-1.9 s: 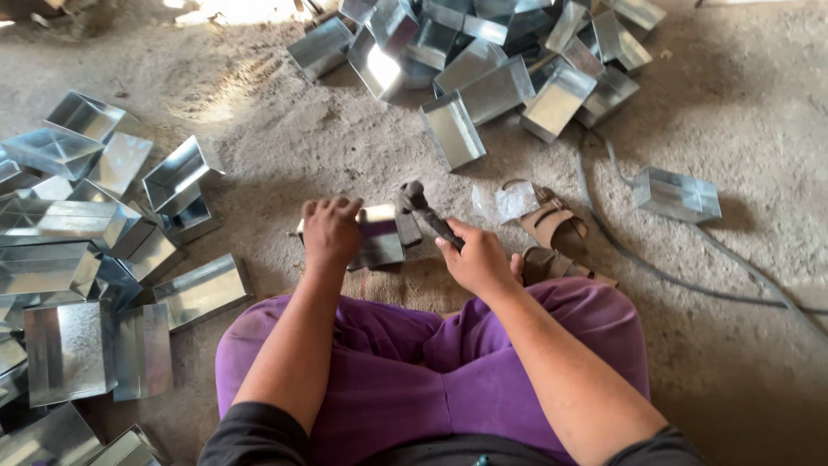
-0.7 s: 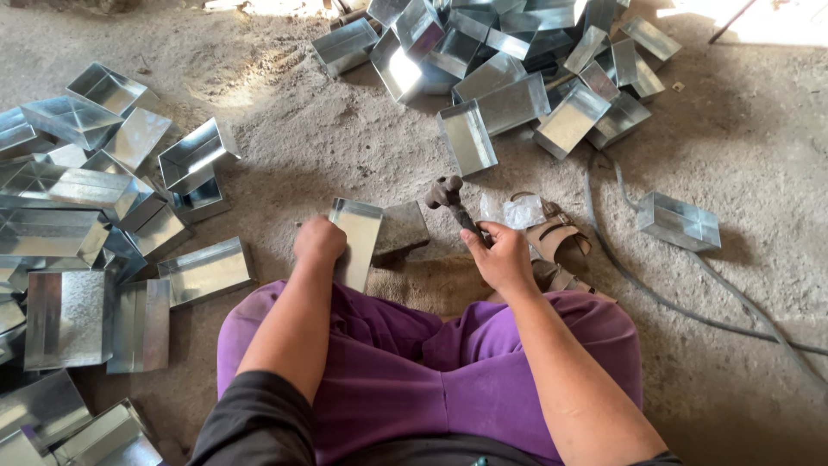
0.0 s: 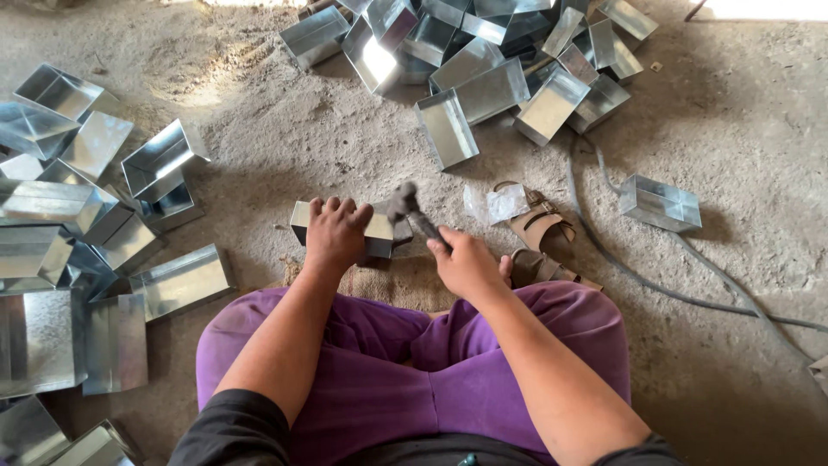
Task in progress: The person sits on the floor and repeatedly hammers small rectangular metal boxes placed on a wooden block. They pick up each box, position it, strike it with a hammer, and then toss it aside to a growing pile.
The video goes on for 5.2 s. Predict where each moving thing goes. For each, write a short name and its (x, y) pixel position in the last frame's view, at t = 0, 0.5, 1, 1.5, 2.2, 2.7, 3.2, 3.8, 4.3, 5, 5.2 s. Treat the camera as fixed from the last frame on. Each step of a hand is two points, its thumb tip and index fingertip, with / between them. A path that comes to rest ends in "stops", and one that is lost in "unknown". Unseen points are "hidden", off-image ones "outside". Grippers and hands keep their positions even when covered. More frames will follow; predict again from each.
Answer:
ball-peen hammer: (420, 221) (597, 186) (381, 206) (532, 192) (444, 216) (434, 218) (429, 215) (436, 206) (423, 231) (438, 297) (444, 310)
rectangular sheet-metal box: (344, 228) (390, 227) (390, 242) (357, 231) (358, 229) (363, 229) (338, 243) (351, 239) (361, 233) (370, 241) (426, 246)
left hand: (359, 226)/(364, 217) (366, 224)/(358, 206) (370, 225)/(371, 213) (365, 229)/(373, 217) (383, 259)/(349, 200) (371, 269)/(347, 200) (344, 241)/(310, 216) (363, 271)/(332, 204) (359, 272)/(352, 203) (379, 293)/(385, 204) (431, 280)/(458, 213)
right hand: (426, 237)/(435, 221) (577, 232)/(561, 196) (399, 232)/(402, 215) (512, 227)/(504, 209) (448, 235)/(451, 226) (443, 238)/(447, 240) (429, 229)/(426, 234) (441, 223)/(445, 238) (430, 243)/(443, 242) (425, 288)/(427, 276) (427, 293)/(405, 278)

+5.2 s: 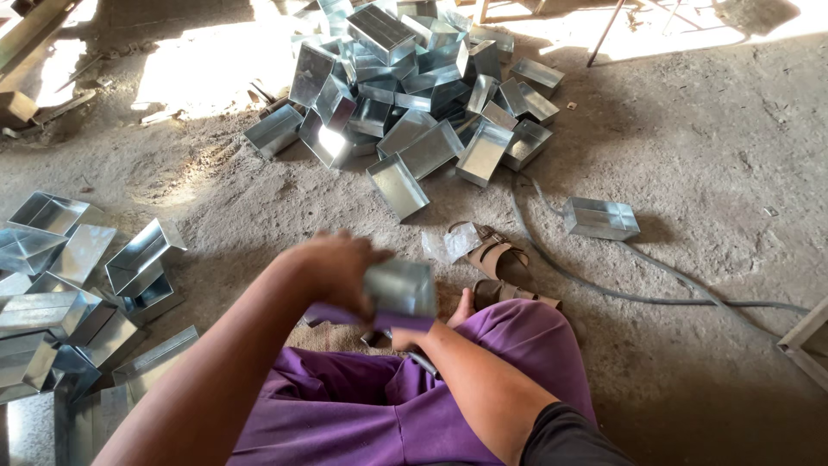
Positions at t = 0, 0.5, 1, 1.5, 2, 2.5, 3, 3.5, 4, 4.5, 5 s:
ball-peen hammer: (411, 352) (397, 348) (422, 332) (434, 332) (423, 287) (390, 241) (374, 259) (391, 246) (411, 218) (456, 187) (387, 210)
rectangular sheet-metal box: (382, 293) (442, 188) stops
rectangular sheet-metal box: hidden hidden outside outside (325, 275) (310, 283) (313, 279) (322, 294) (315, 285) (347, 283) (334, 280)
left hand: (366, 313)/(387, 252) (297, 332)/(277, 296) outside outside (295, 304)/(305, 301) (335, 308)/(290, 253) (328, 310)/(296, 254) (332, 294)/(300, 261) (314, 280)/(316, 259) (333, 276)/(332, 264) (320, 272)/(321, 257)
right hand: (392, 338)/(369, 328) (386, 336)/(384, 306) (400, 325)/(395, 296) (412, 328)/(409, 297) (440, 303)/(436, 283) (390, 259)/(388, 234) (387, 277)/(381, 258) (402, 272)/(405, 246) (410, 247)/(412, 233) (423, 222)/(423, 213) (394, 237)/(398, 210)

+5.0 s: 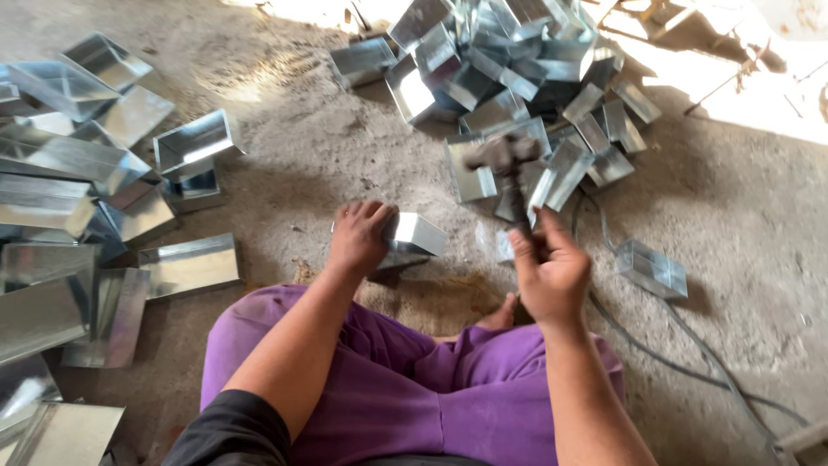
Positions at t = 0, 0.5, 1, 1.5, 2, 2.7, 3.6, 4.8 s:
ball-peen hammer: (515, 201) (463, 232) (466, 240) (458, 226) (484, 215) (551, 235) (491, 225) (540, 234)
rectangular sheet-metal box: (399, 238) (372, 232) (374, 238) (376, 243) (379, 240) (394, 224) (387, 229) (379, 245)
left hand: (387, 225)/(393, 210) (377, 230)/(390, 218) (379, 225)/(383, 213) (393, 252)/(375, 209) (399, 273)/(376, 210) (404, 260)/(373, 192) (394, 254)/(355, 178) (387, 244)/(365, 206)
right hand: (512, 233)/(525, 205) (465, 258)/(470, 251) (469, 259)/(479, 245) (451, 248)/(455, 235) (474, 240)/(478, 229) (533, 252)/(531, 249) (485, 248)/(489, 236) (527, 255)/(527, 247)

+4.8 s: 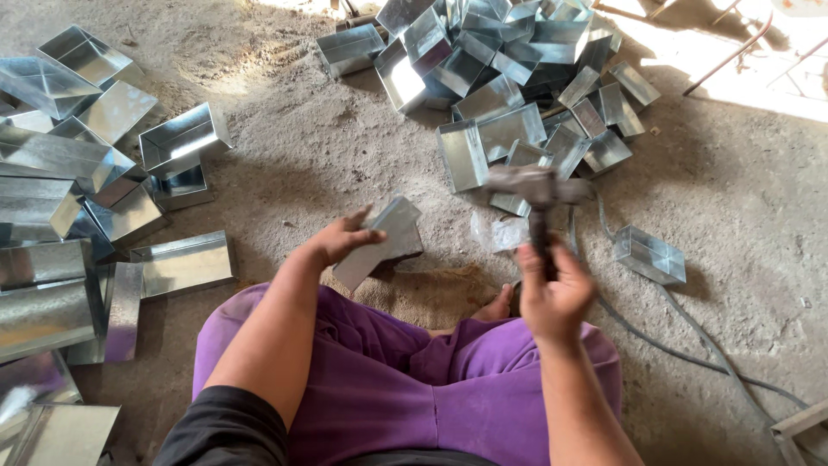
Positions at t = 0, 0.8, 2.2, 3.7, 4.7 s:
ball-peen hammer: (538, 227) (479, 220) (589, 222) (515, 204) (445, 223)
rectangular sheet-metal box: (376, 242) (364, 237) (366, 220) (366, 229) (373, 234)
left hand: (385, 241)/(361, 203) (382, 273)/(364, 204) (376, 211)/(386, 206) (377, 227)/(388, 217) (384, 275)/(380, 200)
right hand: (526, 248)/(526, 240) (471, 236)/(472, 234) (556, 235)/(566, 221) (507, 229)/(520, 210) (452, 237)/(451, 218)

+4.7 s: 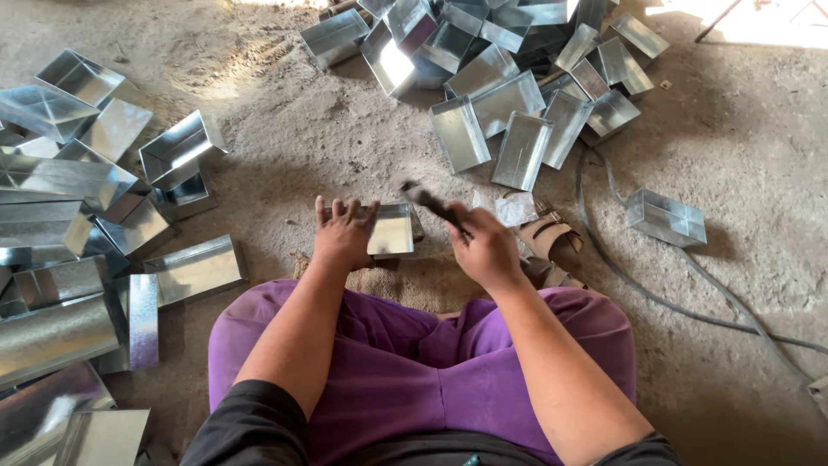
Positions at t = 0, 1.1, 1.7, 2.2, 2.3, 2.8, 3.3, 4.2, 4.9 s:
ball-peen hammer: (440, 211) (443, 227) (466, 209) (445, 250) (434, 260) (427, 261) (420, 261) (453, 258) (451, 260)
rectangular sheet-metal box: (375, 229) (367, 218) (357, 233) (352, 227) (357, 226) (443, 254) (515, 70) hidden hidden
left hand: (387, 269)/(376, 195) (370, 252)/(358, 189) (366, 224)/(329, 208) (366, 252)/(332, 187) (370, 259)/(341, 189) (447, 299)/(461, 225) (413, 233)/(397, 192) outside outside
right hand: (448, 225)/(445, 205) (453, 240)/(457, 227) (462, 226)/(460, 218) (444, 263)/(444, 263) (435, 275)/(433, 273) (424, 276)/(424, 269) (439, 286)/(438, 282) (458, 274)/(452, 257) (463, 275)/(453, 256)

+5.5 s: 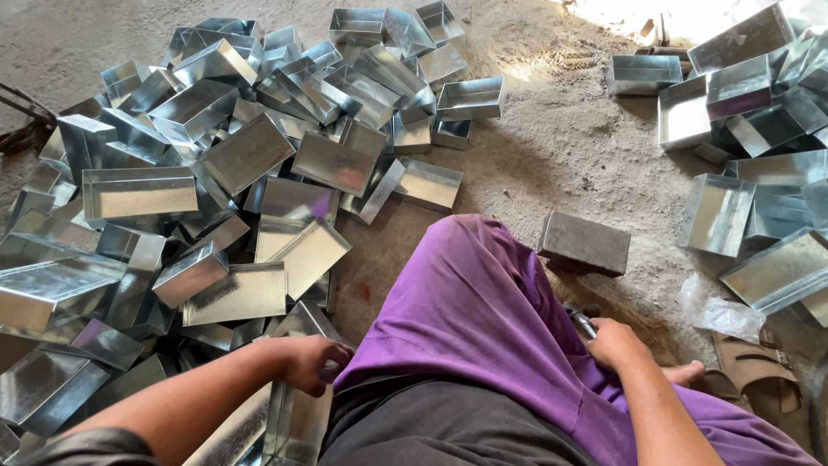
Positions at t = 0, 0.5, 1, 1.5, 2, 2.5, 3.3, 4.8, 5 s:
ball-peen hammer: (586, 326) (588, 322) (587, 323) (589, 321) (591, 323) (597, 323) (591, 323) (604, 318) (607, 317)
rectangular sheet-metal box: (298, 417) (309, 358) (383, 266) (383, 266) (383, 266) hidden hidden hidden hidden
shallow sheet-metal box: hidden (341, 324) (422, 209) (422, 209) (422, 209) (422, 209) (422, 209) hidden hidden
rectangular sheet-metal box: (308, 326) (308, 326) (308, 326) (312, 367) (325, 346) (354, 258) (358, 237) hidden hidden
rectangular sheet-metal box: hidden hidden hidden hidden hidden (317, 373) (317, 373) (395, 204) (398, 202)
left hand: (317, 390)/(349, 377) (298, 296)/(342, 275) (330, 260)/(327, 219) (346, 358)/(334, 311) (339, 324)/(333, 305) (367, 220)/(358, 209) (371, 284)/(340, 234) (420, 231)/(422, 192) (404, 237)/(400, 200)
right hand: (586, 342)/(588, 325) (589, 339)/(592, 318) (590, 340)/(592, 319) (594, 337)/(593, 315) (600, 342)/(593, 323) (602, 339)/(598, 314) (596, 341)/(591, 315) (605, 336)/(603, 311) (609, 337)/(610, 321)

